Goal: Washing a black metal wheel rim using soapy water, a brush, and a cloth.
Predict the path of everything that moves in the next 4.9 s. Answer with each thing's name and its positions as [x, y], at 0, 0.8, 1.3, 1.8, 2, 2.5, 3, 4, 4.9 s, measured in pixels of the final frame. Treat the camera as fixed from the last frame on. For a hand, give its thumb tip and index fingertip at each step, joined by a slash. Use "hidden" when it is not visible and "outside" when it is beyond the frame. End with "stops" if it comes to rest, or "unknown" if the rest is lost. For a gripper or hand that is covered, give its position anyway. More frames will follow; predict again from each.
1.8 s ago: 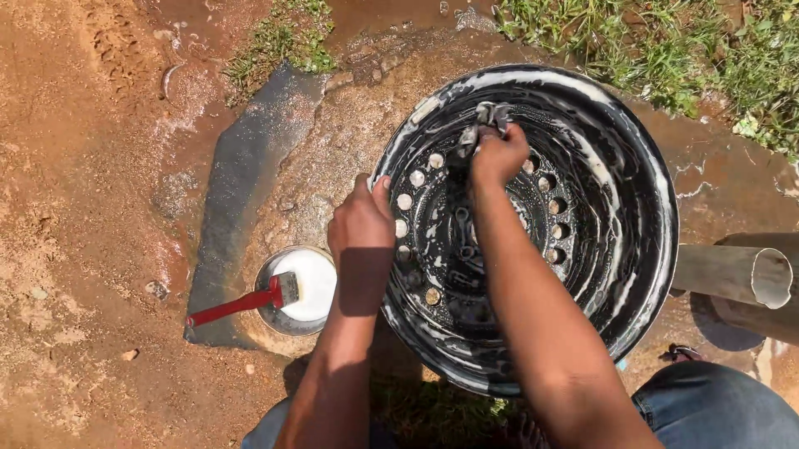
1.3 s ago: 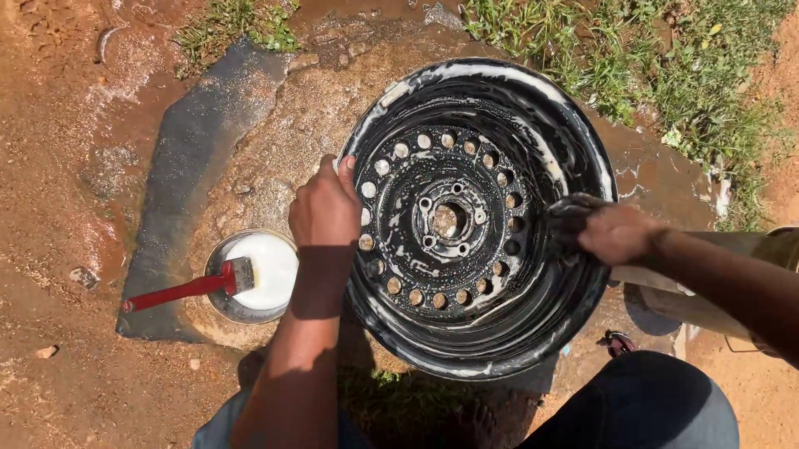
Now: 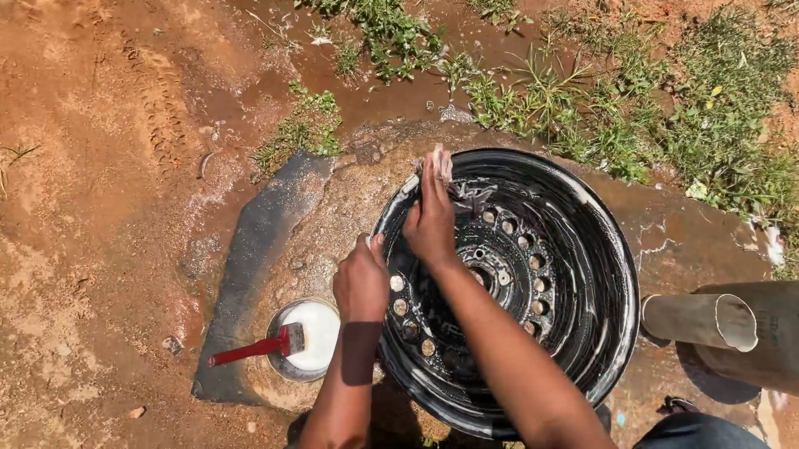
soapy purple-grey cloth: [444, 170] [466, 212] [388, 228] [380, 243] [398, 206] [415, 359] [542, 400] [440, 168] [385, 302]
left hand: [377, 243]/[364, 242] [375, 246]/[361, 244] [363, 237]/[364, 243] [337, 235]/[362, 242] [336, 230]/[365, 234] [383, 231]/[372, 236] [359, 242]/[347, 242] [361, 236]/[348, 236] [357, 222]/[358, 227]
right hand: [429, 204]/[442, 155] [456, 222]/[475, 208] [395, 220]/[397, 203] [393, 250]/[388, 235] [393, 229]/[394, 217] [436, 377]/[415, 359] [574, 386]/[543, 364] [445, 197]/[430, 170] [390, 309]/[387, 291]

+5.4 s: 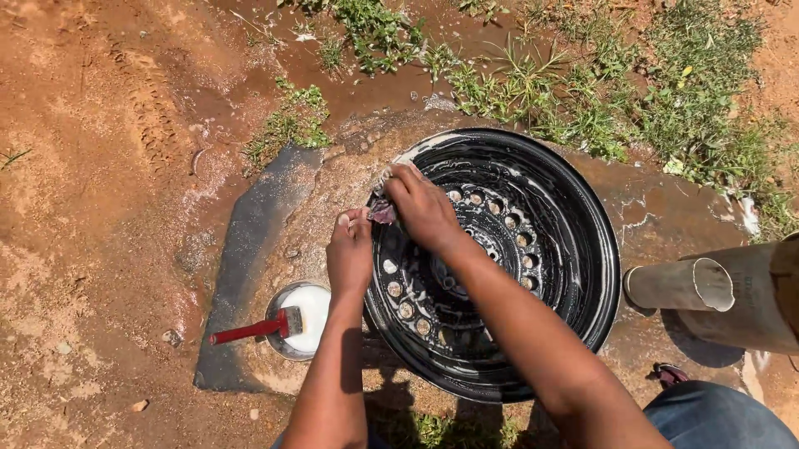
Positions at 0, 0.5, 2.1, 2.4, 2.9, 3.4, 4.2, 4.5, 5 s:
soapy purple-grey cloth: [385, 203] [433, 150] [470, 180] [564, 293] [541, 324] outside [458, 327] [538, 260] [659, 230]
grey plastic mug: [680, 286] [680, 286] [680, 286] [680, 286] [680, 286] [680, 286] [680, 286] [680, 286] outside
left hand: [360, 208]/[358, 212] [375, 209]/[370, 219] [364, 227]/[360, 234] [364, 223]/[359, 230] [555, 390]/[517, 362] [605, 282]/[590, 309] [435, 283]/[375, 277] [515, 221]/[532, 251] [661, 207]/[635, 211]
right hand: [403, 197]/[398, 181] [453, 169]/[451, 146] [515, 215]/[484, 203] [559, 314]/[551, 290] [539, 285]/[524, 303] outside [737, 212]/[695, 184] [719, 186]/[745, 169] outside

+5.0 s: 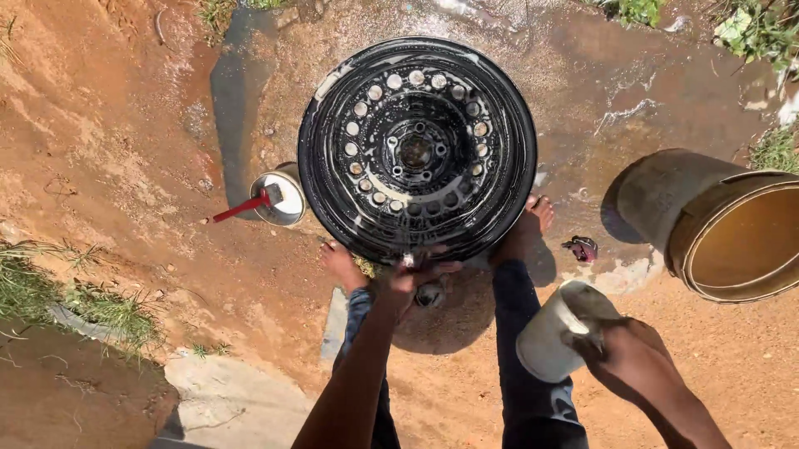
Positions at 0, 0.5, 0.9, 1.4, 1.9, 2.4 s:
soapy purple-grey cloth: [424, 284] [407, 280] [383, 275] [402, 281] [452, 269] [391, 258]
grey plastic mug: [564, 331] [463, 407] [477, 408] [474, 408] [472, 408] [699, 311]
left hand: [435, 271]/[445, 252] [415, 277]/[419, 264] [362, 254]/[393, 245] [413, 266]/[415, 239] [417, 233]/[422, 217] [407, 263]/[397, 234]
right hand: [566, 338]/[577, 326] [443, 434]/[441, 400] outside/[441, 432] unknown

